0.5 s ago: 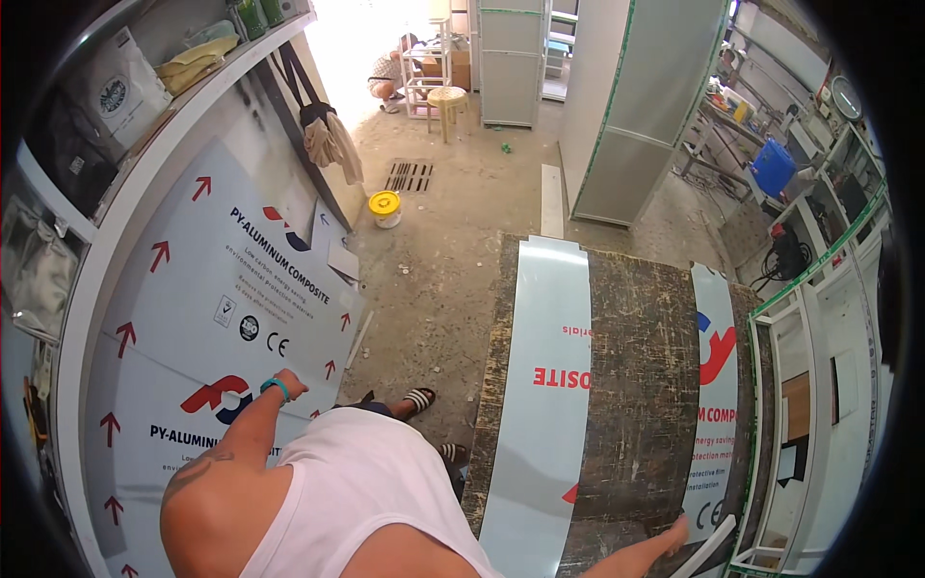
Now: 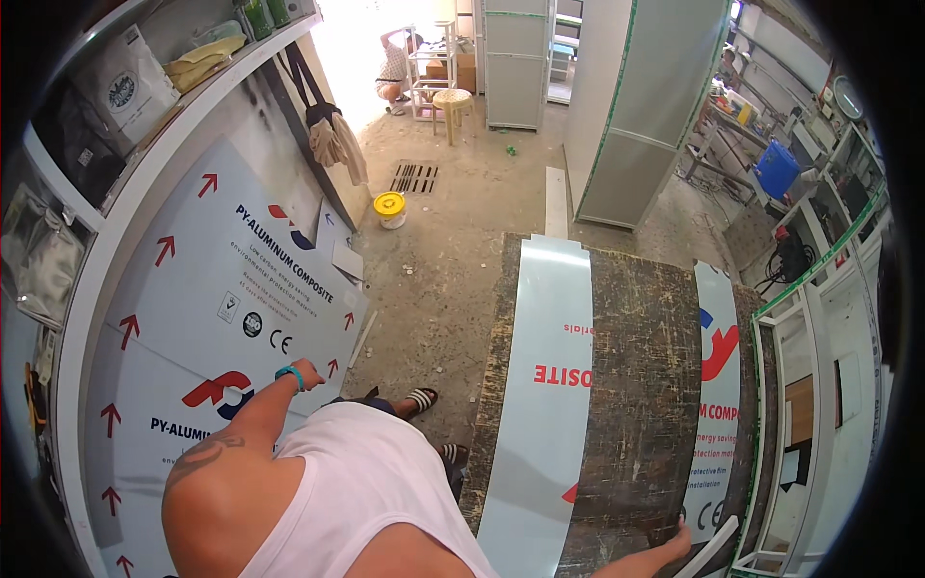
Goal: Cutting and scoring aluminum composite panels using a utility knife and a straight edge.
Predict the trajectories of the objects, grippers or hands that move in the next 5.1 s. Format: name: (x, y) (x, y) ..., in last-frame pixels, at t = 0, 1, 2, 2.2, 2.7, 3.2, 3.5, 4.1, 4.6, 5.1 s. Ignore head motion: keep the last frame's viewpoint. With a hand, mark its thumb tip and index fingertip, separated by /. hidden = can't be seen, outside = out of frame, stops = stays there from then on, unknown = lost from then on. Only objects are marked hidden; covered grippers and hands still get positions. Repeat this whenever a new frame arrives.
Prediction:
aluminum composite panel strip with red-blue logo and CE mark: (717, 407) (601, 382) (579, 359) (573, 378) (562, 451) (578, 465) (557, 474) (479, 424) (459, 421) (467, 426)
left hand: (320, 385)/(312, 381) (444, 378)/(441, 383) (458, 393)/(459, 402) (445, 429)/(439, 431) (505, 415)/(497, 421) (557, 443)/(558, 446) (521, 456)/(531, 454) (440, 415)/(452, 413) (425, 414)/(434, 412) (430, 417)/(439, 415)
right hand: (672, 511)/(667, 518) (461, 474)/(460, 472) (438, 458)/(438, 458) (447, 472)/(449, 468) outside/(464, 573) (486, 538)/(484, 535) (494, 530)/(490, 528) (462, 576)/(456, 575) (440, 577)/(424, 577) (446, 577)/(435, 577)

